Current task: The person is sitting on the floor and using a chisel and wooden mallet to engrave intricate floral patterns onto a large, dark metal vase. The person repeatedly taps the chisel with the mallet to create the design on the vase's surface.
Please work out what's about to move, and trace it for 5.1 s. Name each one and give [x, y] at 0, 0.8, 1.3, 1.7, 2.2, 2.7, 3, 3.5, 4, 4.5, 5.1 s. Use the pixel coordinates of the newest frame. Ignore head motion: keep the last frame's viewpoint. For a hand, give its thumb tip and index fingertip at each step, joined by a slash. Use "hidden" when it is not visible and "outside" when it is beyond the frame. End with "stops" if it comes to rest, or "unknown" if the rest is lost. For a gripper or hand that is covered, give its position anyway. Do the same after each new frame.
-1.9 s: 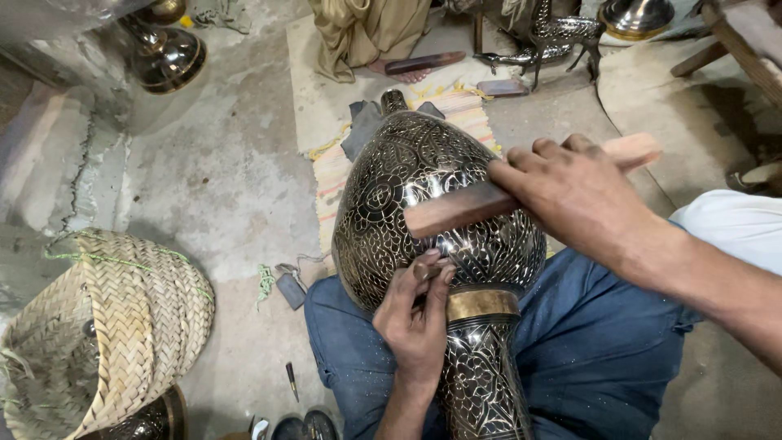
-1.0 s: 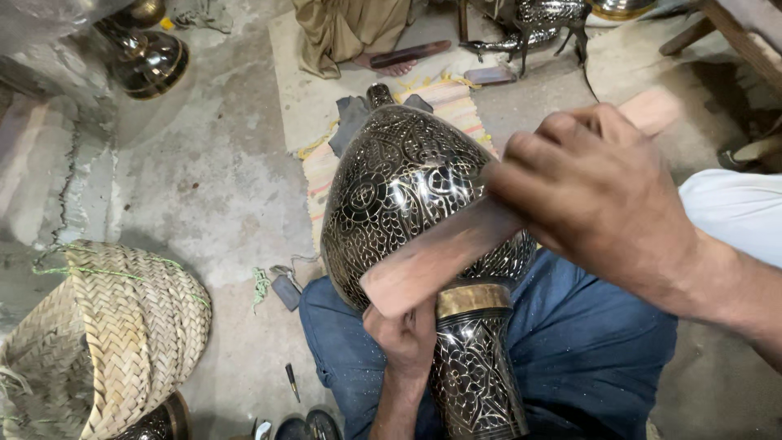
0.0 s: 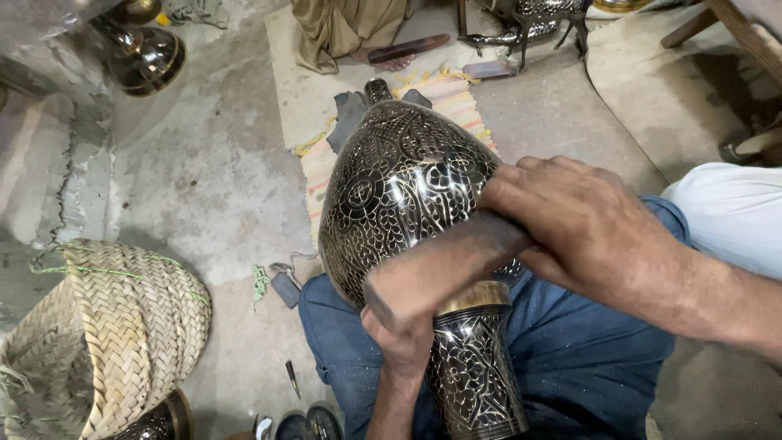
wooden mallet stick: [495, 238] [492, 255] [492, 242] [489, 258] [562, 167] [482, 258] [498, 234] [540, 248] [535, 227] [553, 244] [536, 246]
small metal chisel: hidden hidden hidden hidden [407, 301] hidden hidden hidden [438, 290] hidden hidden
left hand: [421, 286]/[419, 278] [423, 290]/[419, 276] [429, 289]/[421, 273] [438, 289]/[427, 271] [423, 285]/[412, 273] [430, 290]/[423, 275] [431, 289]/[423, 274] [410, 285]/[416, 273] [439, 287]/[437, 271] stops
right hand: [499, 239]/[487, 208] [506, 243]/[483, 209] [484, 245]/[476, 213] [485, 262]/[473, 222] [477, 248]/[481, 221] [475, 250]/[468, 215] [493, 220]/[483, 218] [542, 247]/[530, 223] [551, 238]/[537, 193] [533, 232]/[539, 211] [536, 227]/[530, 215]

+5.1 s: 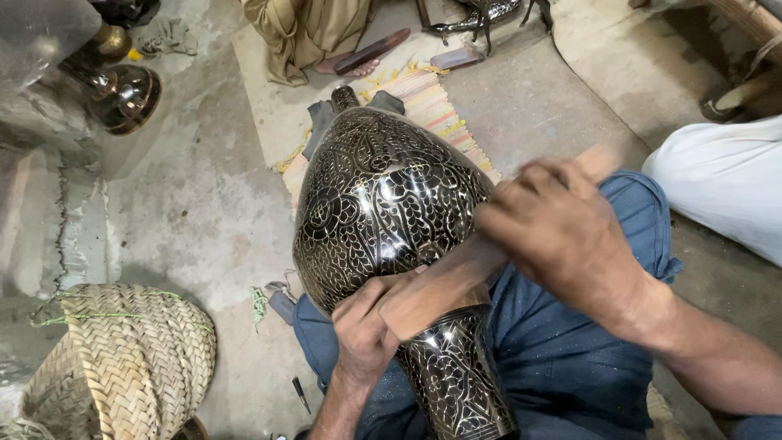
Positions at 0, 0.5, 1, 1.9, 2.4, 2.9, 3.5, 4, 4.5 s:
wooden mallet stick: [499, 244] [506, 240] [496, 242] [491, 216] [512, 234] [499, 248] [526, 233] [519, 224] [624, 171]
left hand: [419, 295]/[413, 281] [415, 296]/[402, 277] [400, 298]/[403, 281] [423, 290]/[421, 270] stops
right hand: [497, 224]/[487, 214] [491, 228]/[490, 201] [475, 228]/[476, 206] [499, 239]/[474, 189] [496, 218]/[498, 205] [520, 236]/[500, 211] [505, 211]/[509, 196] [512, 205]/[514, 193] [517, 200]/[534, 173]

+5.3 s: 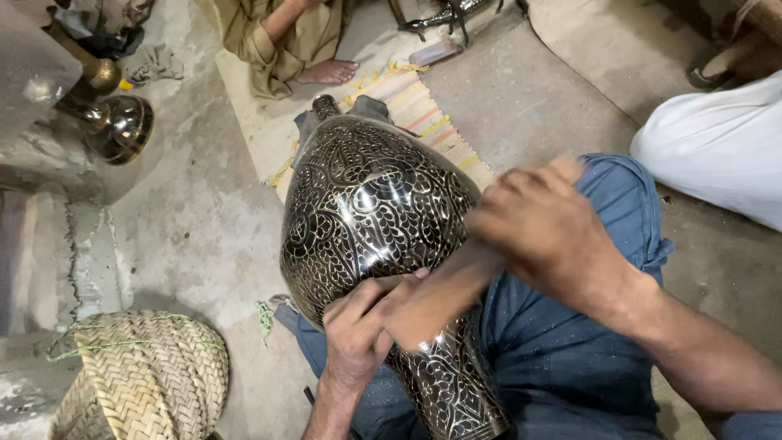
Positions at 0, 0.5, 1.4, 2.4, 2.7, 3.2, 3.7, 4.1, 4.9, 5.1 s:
wooden mallet stick: [483, 257] [499, 197] [514, 218] [471, 230] [476, 236] [519, 216] [478, 234] [513, 211] [478, 219] [468, 202]
small metal chisel: [407, 281] [403, 275] [406, 278] hidden hidden [416, 267] [419, 266] [420, 264] [378, 289] [368, 295]
left hand: [409, 298]/[410, 278] [411, 285]/[401, 260] [406, 292]/[398, 265] [393, 280]/[398, 266] [394, 288]/[396, 262] [406, 288]/[405, 258] [409, 286]/[406, 255] [407, 287]/[411, 252] [398, 279]/[400, 265] [389, 283]/[372, 271]
right hand: [495, 249]/[477, 221] [505, 220]/[475, 169] [463, 232]/[463, 196] [476, 230]/[461, 196] [482, 216]/[468, 189] [456, 222]/[473, 210] [489, 240]/[471, 205] [460, 220]/[471, 212] [495, 225]/[481, 194] [476, 224]/[445, 178]

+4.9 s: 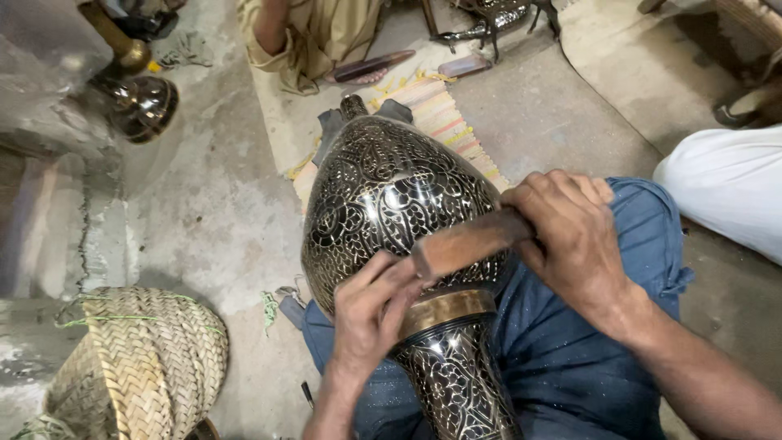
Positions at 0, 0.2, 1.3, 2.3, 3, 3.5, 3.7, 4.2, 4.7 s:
wooden mallet stick: [507, 227] [496, 210] [435, 218] [450, 206] [458, 189] [479, 196] [483, 181] [473, 194] [499, 198]
small metal chisel: [401, 288] [390, 293] hidden [391, 282] [394, 278] [363, 278] [382, 271] hidden hidden
left hand: [419, 281]/[423, 266] [411, 284]/[396, 270] [404, 287]/[395, 277] [407, 286]/[394, 271] [408, 280]/[396, 261] [371, 285]/[353, 267] [404, 276]/[382, 257] [410, 279]/[408, 260] [415, 275]/[404, 258]
right hand: [522, 235]/[514, 203] [502, 233]/[476, 185] [452, 216]/[444, 185] [473, 227]/[450, 172] [468, 223]/[454, 173] [497, 219]/[474, 173] [480, 194]/[451, 165] [467, 202]/[448, 168] [491, 205]/[480, 178]

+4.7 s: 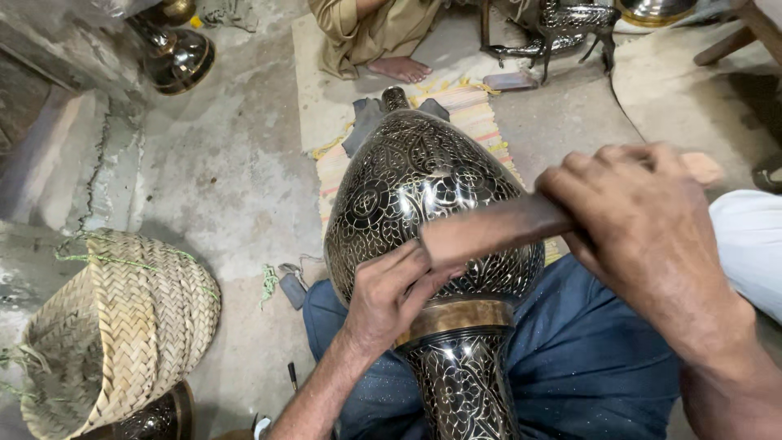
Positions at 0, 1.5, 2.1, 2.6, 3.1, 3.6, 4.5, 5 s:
wooden mallet stick: [565, 209] [561, 200] [608, 208] [559, 235] [581, 241] [581, 232] [574, 252] [597, 241]
small metal chisel: hidden [466, 241] [471, 237] [478, 238] [484, 239] [486, 243] [478, 247] [490, 250]
left hand: [454, 271]/[448, 253] [450, 269]/[453, 236] [451, 265]/[456, 234] [455, 264]/[459, 231] [456, 267]/[473, 228] [465, 271]/[487, 231] [466, 269]/[491, 234] [463, 278]/[488, 239]
right hand: [552, 215]/[551, 185] [536, 232]/[550, 197] [552, 220]/[564, 209] [561, 243]/[565, 214] [568, 245]/[580, 212] [555, 255]/[569, 227] [570, 235]/[588, 232] [552, 239]/[580, 219]

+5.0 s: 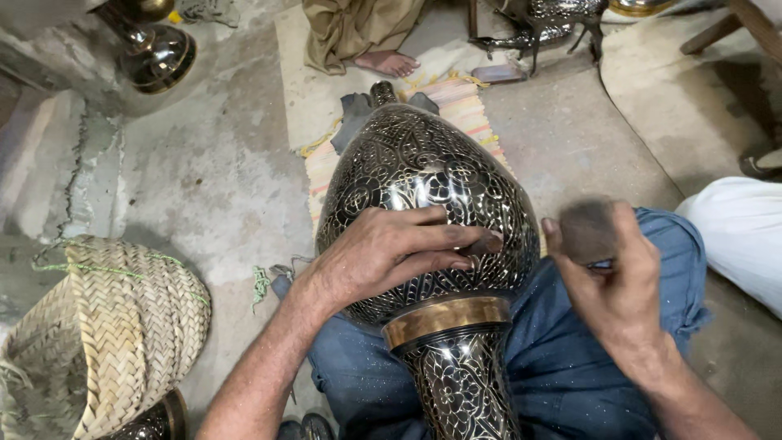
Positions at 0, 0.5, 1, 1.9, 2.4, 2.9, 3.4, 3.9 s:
wooden mallet stick: [590, 232] [542, 239] [582, 269] [594, 291] [580, 289] [569, 278] [572, 276] [600, 299]
small metal chisel: [484, 244] [441, 271] [446, 282] [455, 302] stops
left hand: [458, 273]/[482, 233] [457, 280]/[452, 258] [462, 296]/[453, 275] [466, 298]/[458, 276] [462, 299]/[458, 278] [466, 302]/[463, 286] [468, 307]/[452, 284] [460, 298]/[455, 279]
right hand: [546, 232]/[573, 211] [546, 263]/[539, 211] [577, 265]/[558, 223] [585, 269]/[598, 235] [572, 269]/[582, 233] [571, 269]/[580, 233] [567, 263]/[585, 226] [560, 257]/[582, 234]

